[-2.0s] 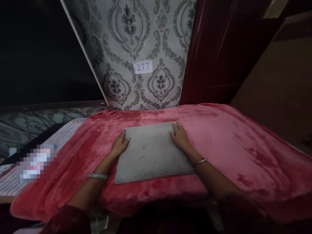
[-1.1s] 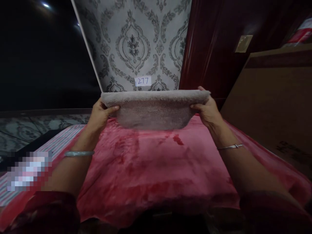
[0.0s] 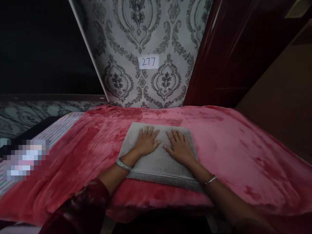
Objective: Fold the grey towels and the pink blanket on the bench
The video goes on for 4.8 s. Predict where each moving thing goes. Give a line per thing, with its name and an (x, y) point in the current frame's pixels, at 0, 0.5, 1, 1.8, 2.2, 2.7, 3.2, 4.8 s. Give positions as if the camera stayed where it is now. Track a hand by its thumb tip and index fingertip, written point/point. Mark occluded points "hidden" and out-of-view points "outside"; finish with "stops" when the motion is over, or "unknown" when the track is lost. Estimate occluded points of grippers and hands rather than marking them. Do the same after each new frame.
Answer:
folded grey towel: (160, 151) (160, 151) (160, 151) (160, 151) (160, 151) (160, 151) (160, 151) (163, 142)
left hand: (160, 142)/(159, 130) (139, 144)/(139, 132) (142, 176)/(146, 158) (141, 173)/(147, 153) (154, 181)/(162, 165) (155, 128)/(152, 117) (150, 132)/(145, 125) (114, 142)/(119, 135)
right hand: (164, 146)/(167, 133) (165, 145)/(168, 132) (175, 178)/(171, 159) (183, 173)/(177, 162) (168, 177)/(166, 160) (165, 130)/(166, 121) (164, 136)/(165, 128) (214, 151)/(204, 142)

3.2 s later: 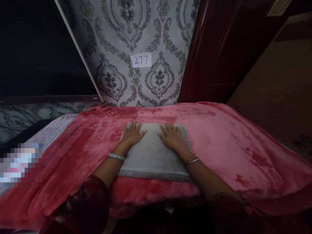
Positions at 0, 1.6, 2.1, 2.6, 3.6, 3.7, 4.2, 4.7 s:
folded grey towel: (154, 150) (157, 139) (156, 145) (154, 151) (153, 149) stops
left hand: (145, 131)/(141, 124) (108, 142)/(114, 134) unknown
right hand: (159, 134)/(161, 126) (205, 145)/(196, 136) (179, 113)/(179, 115) (168, 121)/(166, 116) (159, 139)/(160, 129) (159, 147)/(160, 136) (162, 148)/(161, 138) (182, 132)/(184, 125)

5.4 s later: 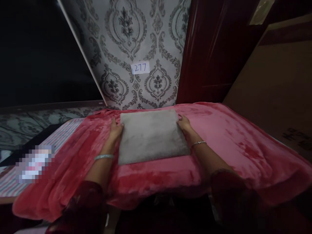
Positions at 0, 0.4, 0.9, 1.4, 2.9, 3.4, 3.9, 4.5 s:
folded grey towel: (152, 136) (153, 139) (153, 139) (151, 140) (151, 121) (157, 132) (155, 155) (153, 144)
left hand: (123, 125)/(116, 116) (155, 143)/(154, 133) (134, 137)/(129, 131) (127, 128)/(122, 125) (124, 115)/(112, 102) (115, 119)/(112, 112) unknown
right hand: (176, 121)/(177, 113) (159, 138)/(159, 130) (159, 138)/(159, 129) (172, 124)/(173, 118) (175, 110)/(184, 96) (194, 110)/(194, 107) (175, 132)/(175, 135) (166, 122)/(167, 114)

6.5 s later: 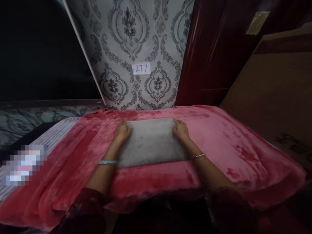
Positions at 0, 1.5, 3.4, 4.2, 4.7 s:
left hand: (134, 127)/(131, 120) (151, 128)/(148, 122) unknown
right hand: (171, 127)/(170, 120) (160, 126)/(158, 121) (172, 131)/(173, 120) (170, 127)/(167, 119) (163, 132)/(161, 126)

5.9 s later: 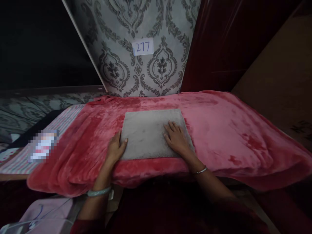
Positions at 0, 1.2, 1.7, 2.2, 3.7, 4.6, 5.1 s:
left hand: (126, 139)/(121, 130) (127, 126)/(122, 117) (128, 124)/(123, 115) (123, 124)/(122, 115) (142, 117)/(140, 111) (135, 134)/(130, 125) (123, 125)/(119, 122)
right hand: (165, 134)/(164, 125) (178, 123)/(179, 114) (175, 121)/(176, 120) (175, 118)/(174, 115) (157, 114)/(158, 109) (162, 127)/(160, 119) (177, 121)/(178, 113)

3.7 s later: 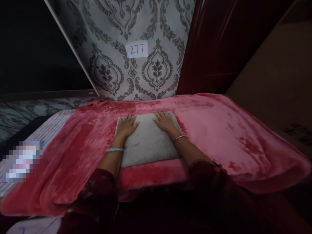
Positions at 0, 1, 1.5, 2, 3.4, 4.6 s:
folded grey towel: (148, 138) (148, 138) (147, 138) (145, 138) (158, 139) (153, 133)
left hand: (138, 123)/(135, 117) (131, 142)/(125, 132) (118, 133)/(113, 129) (122, 129)/(120, 120) (129, 130)/(124, 123) (142, 140)/(140, 129)
right hand: (154, 119)/(154, 114) (159, 133)/(157, 124) (175, 126)/(176, 118) (170, 120)/(174, 110) (187, 129)/(188, 123) (164, 138)/(162, 128)

